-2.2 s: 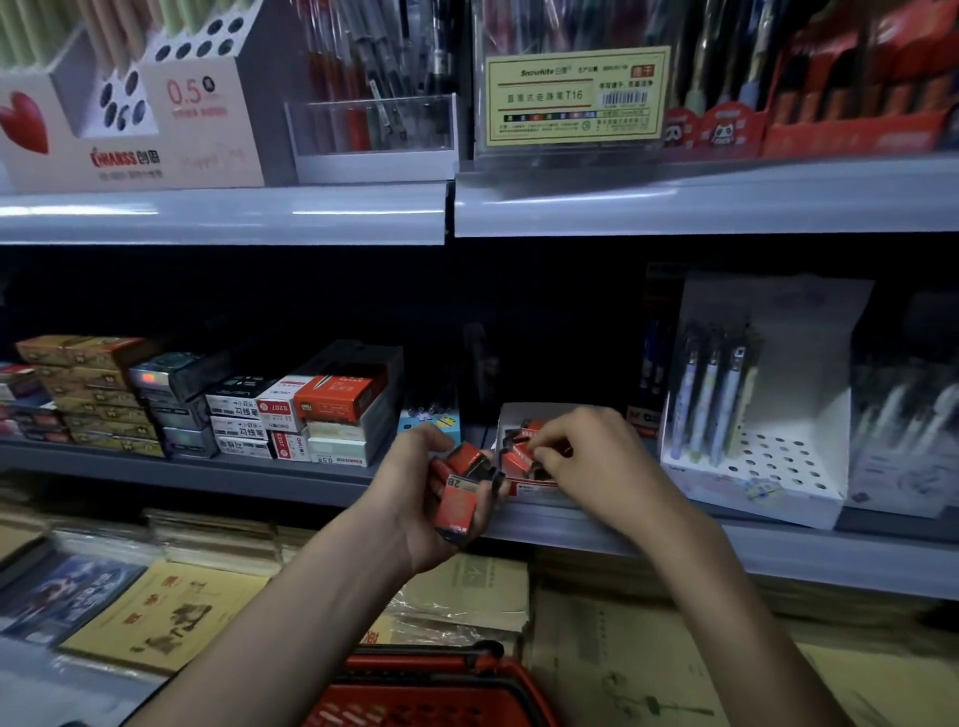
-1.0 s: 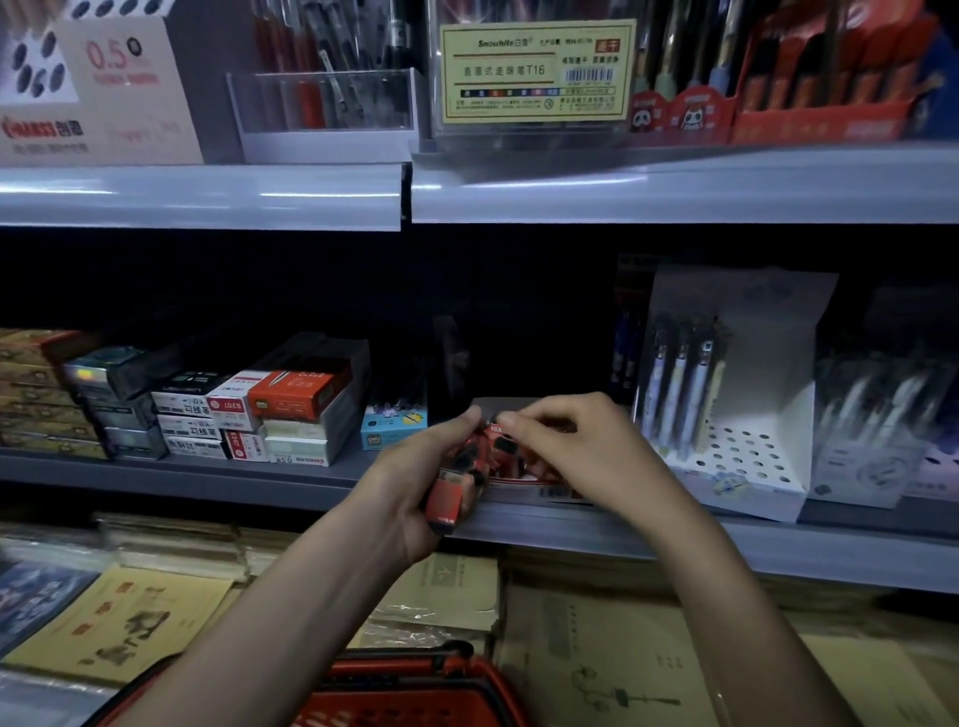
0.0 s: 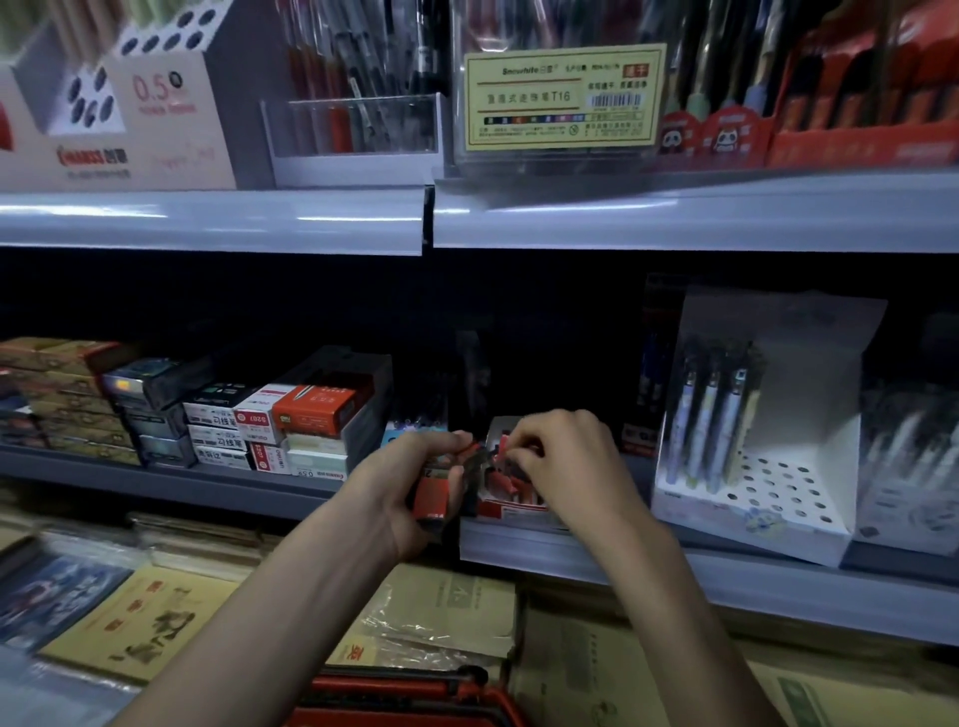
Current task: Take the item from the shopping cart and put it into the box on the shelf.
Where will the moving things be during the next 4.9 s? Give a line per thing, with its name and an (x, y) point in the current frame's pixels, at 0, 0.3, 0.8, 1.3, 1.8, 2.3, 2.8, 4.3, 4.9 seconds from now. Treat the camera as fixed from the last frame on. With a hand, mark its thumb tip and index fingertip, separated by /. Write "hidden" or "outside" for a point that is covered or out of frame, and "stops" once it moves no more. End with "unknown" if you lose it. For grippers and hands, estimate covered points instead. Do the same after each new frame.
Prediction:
first handful of red erasers: (437, 490) (448, 492) (462, 468) (485, 494) (473, 487) (482, 488) (499, 480) (476, 463) (446, 446)
red-sleeved eraser: (466, 453) (495, 434) (573, 435) hidden hidden hidden hidden hidden hidden
red-sleeved eraser: hidden hidden hidden (517, 436) (601, 422) hidden hidden hidden hidden
red-sleeved eraser: hidden hidden hidden hidden hidden (514, 470) (524, 443) hidden hidden
red-sleeved eraser: hidden hidden hidden hidden hidden hidden hidden (485, 410) (524, 444)
red-sleeved eraser: hidden hidden hidden hidden hidden hidden hidden (480, 460) (456, 445)
left hand: (478, 446)/(474, 453) (495, 429)/(493, 443) (471, 446)/(474, 428) (520, 432)/(532, 440) (480, 428)/(503, 438) (500, 429)/(524, 427) (507, 411)/(527, 402) (494, 413)/(497, 422) (463, 432)/(456, 423)
right hand: (510, 448)/(503, 445) (514, 412)/(507, 424) (570, 441)/(569, 429) (537, 421)/(529, 430) (600, 429)/(597, 415) (574, 438)/(560, 449) (533, 443)/(543, 438) (499, 426)/(493, 437) (536, 430)/(522, 434)

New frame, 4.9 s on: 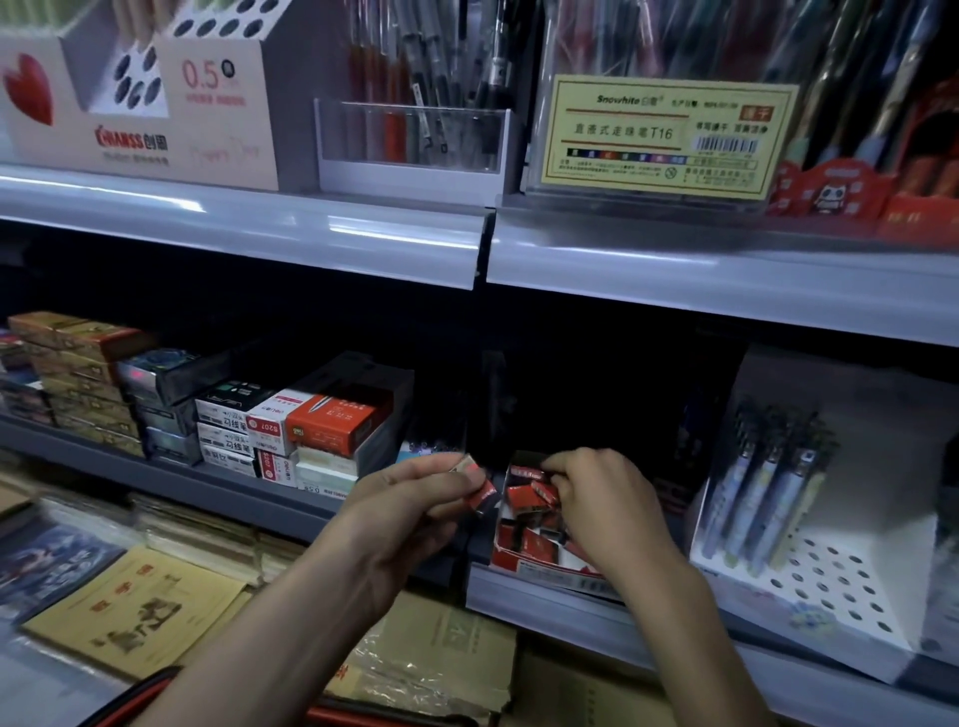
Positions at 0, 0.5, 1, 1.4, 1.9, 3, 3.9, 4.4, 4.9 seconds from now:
red-sleeved eraser: (478, 489) (565, 461) (532, 497) hidden hidden hidden hidden hidden hidden
left hand: (489, 478)/(479, 463) (531, 474)/(528, 456) (506, 507)/(514, 478) (422, 669)/(421, 565) outside outside outside unknown
right hand: (561, 475)/(546, 476) (576, 443)/(573, 448) (559, 476)/(553, 458) (458, 642)/(495, 540) outside outside outside outside outside

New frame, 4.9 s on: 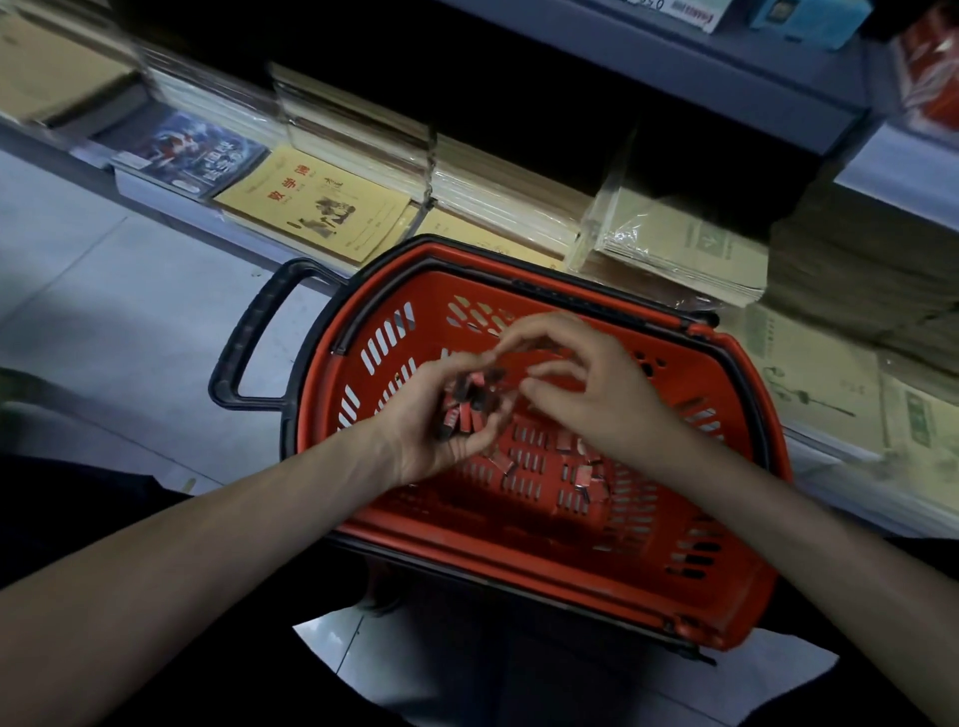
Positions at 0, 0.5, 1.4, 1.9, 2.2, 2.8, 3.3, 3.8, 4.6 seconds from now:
second handful of red erasers: (466, 408) (459, 422) (464, 438) (490, 417) (524, 381) (870, 138) outside outside outside
red-sleeved eraser: hidden hidden (578, 434) (527, 400) (598, 354) outside outside hidden hidden
left hand: (496, 365)/(504, 382) (490, 394)/(497, 398) (497, 404)/(498, 407) (525, 344)/(543, 374) (567, 330)/(568, 342) outside/(941, 89) outside outside outside
right hand: (531, 386)/(500, 350) (585, 500)/(564, 455) (576, 456)/(577, 432) (520, 421)/(485, 385) (585, 385)/(604, 318) outside outside outside outside

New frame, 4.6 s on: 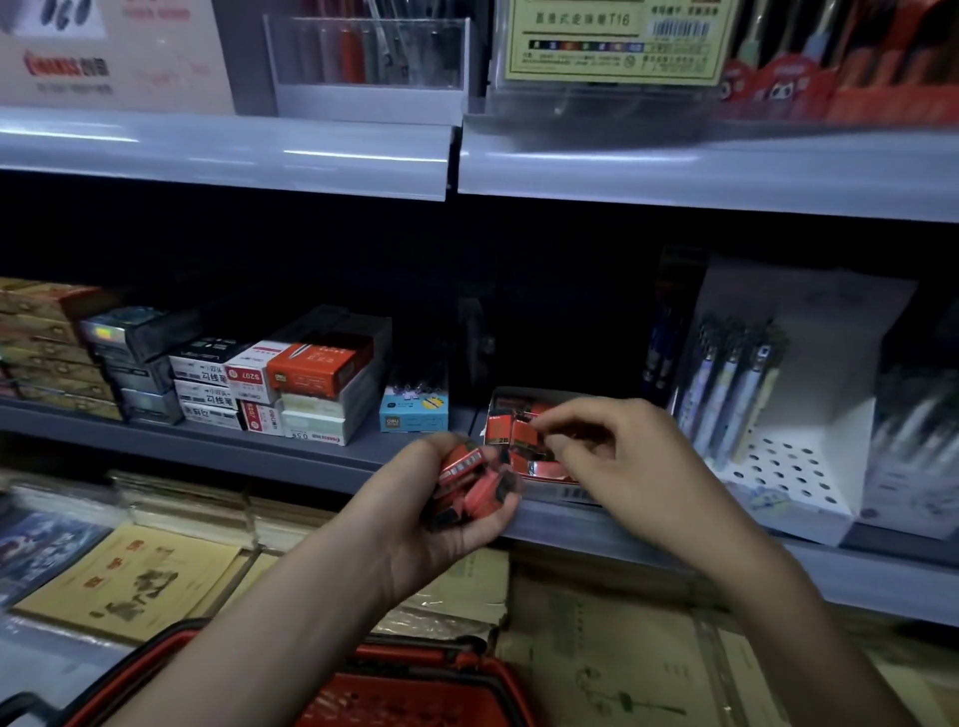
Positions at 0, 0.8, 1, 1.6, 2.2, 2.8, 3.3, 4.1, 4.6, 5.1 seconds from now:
second handful of red erasers: (470, 486) (490, 503) (492, 493) (508, 498) (518, 487) (523, 503) (509, 497) (508, 485) (448, 458) (489, 458)
red-sleeved eraser: hidden hidden hidden (558, 452) (602, 459) hidden hidden hidden hidden hidden
red-sleeved eraser: hidden hidden hidden hidden hidden (541, 490) (599, 407) hidden hidden hidden
red-sleeved eraser: hidden hidden hidden hidden hidden hidden hidden (531, 453) (523, 432) hidden
red-sleeved eraser: hidden hidden hidden hidden hidden hidden hidden hidden (454, 421) (559, 403)
left hand: (483, 441)/(508, 457) (489, 477)/(528, 471) (511, 461)/(529, 462) (550, 452)/(554, 448) (533, 463)/(543, 459) (539, 452)/(555, 459) (531, 473)/(545, 460) (513, 399)/(525, 437) (460, 414)/(463, 426) (494, 447)/(529, 433)
right hand: (550, 432)/(525, 424) (596, 409)/(602, 393) (568, 424)/(560, 419) (572, 448)/(565, 440) (622, 456)/(587, 444) (554, 510)/(540, 476) (601, 413)/(612, 399) (536, 451)/(527, 441) (545, 407)/(515, 396) (575, 396)/(574, 390)

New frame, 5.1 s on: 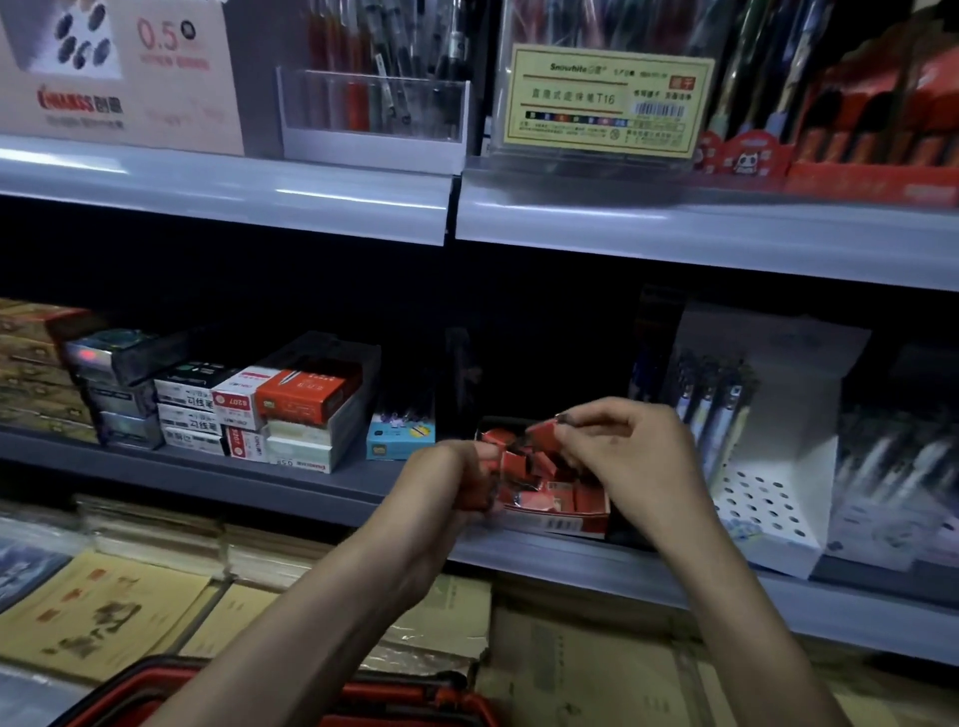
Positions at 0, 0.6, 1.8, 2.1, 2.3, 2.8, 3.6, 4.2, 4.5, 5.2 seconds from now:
second handful of red erasers: (477, 489) (487, 450) hidden hidden hidden hidden hidden hidden hidden hidden
left hand: (481, 478)/(516, 464) (500, 456)/(500, 430) outside/(299, 699) outside outside outside outside outside outside outside
right hand: (561, 429)/(559, 423) (605, 448)/(571, 406) outside/(401, 717) outside outside outside outside outside outside outside

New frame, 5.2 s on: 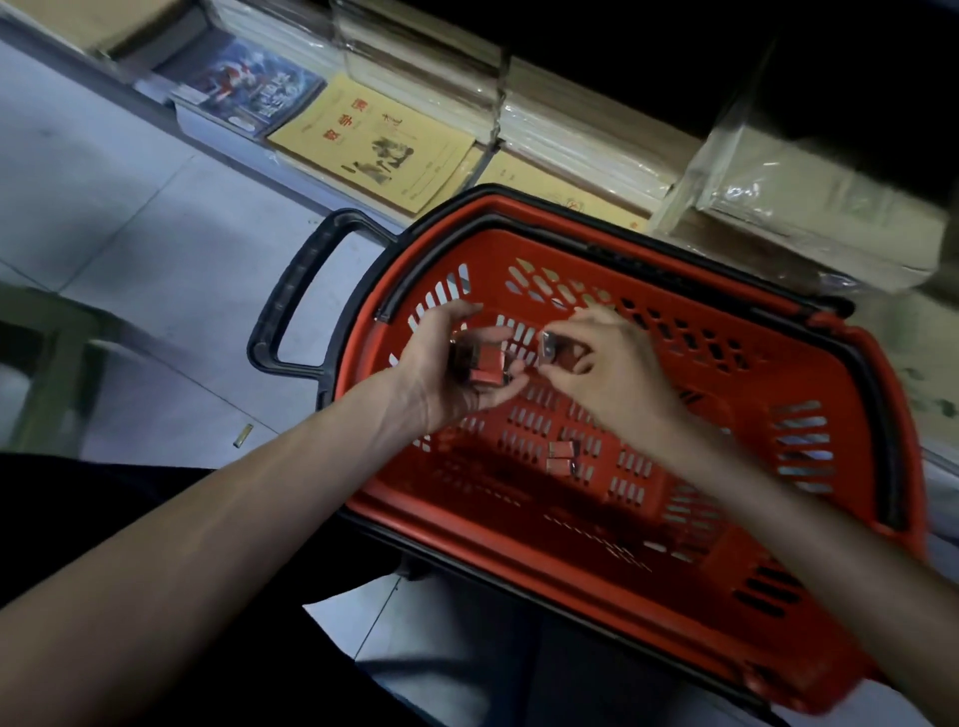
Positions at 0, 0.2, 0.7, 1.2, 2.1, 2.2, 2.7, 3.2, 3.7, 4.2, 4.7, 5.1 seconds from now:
third handful of red erasers: (482, 361) (514, 361) (521, 367) (495, 409) (488, 422) (492, 419) (590, 380) (850, 274) outside outside outside outside
red-sleeved eraser: (625, 424) (625, 424) (625, 424) (619, 415) (493, 425) (500, 418) hidden hidden hidden hidden hidden hidden
pair of red erasers: (560, 457) (560, 457) (560, 457) (560, 457) (554, 449) (568, 441) (647, 384) hidden hidden hidden hidden hidden
red-sleeved eraser: hidden hidden hidden hidden hidden hidden hidden (952, 260) hidden outside hidden hidden
left hand: (487, 310)/(514, 334) (530, 303)/(552, 339) (549, 317)/(547, 338) (522, 366)/(538, 382) (513, 404)/(513, 404) (515, 399)/(523, 404) (607, 335)/(645, 353) (915, 177)/outside outside outside unknown
right hand: (546, 367)/(544, 329) (538, 370)/(515, 339) (643, 403)/(637, 404) (609, 422)/(629, 411) (570, 459)/(540, 440) (576, 458)/(551, 432) (630, 409)/(582, 360) outside unknown

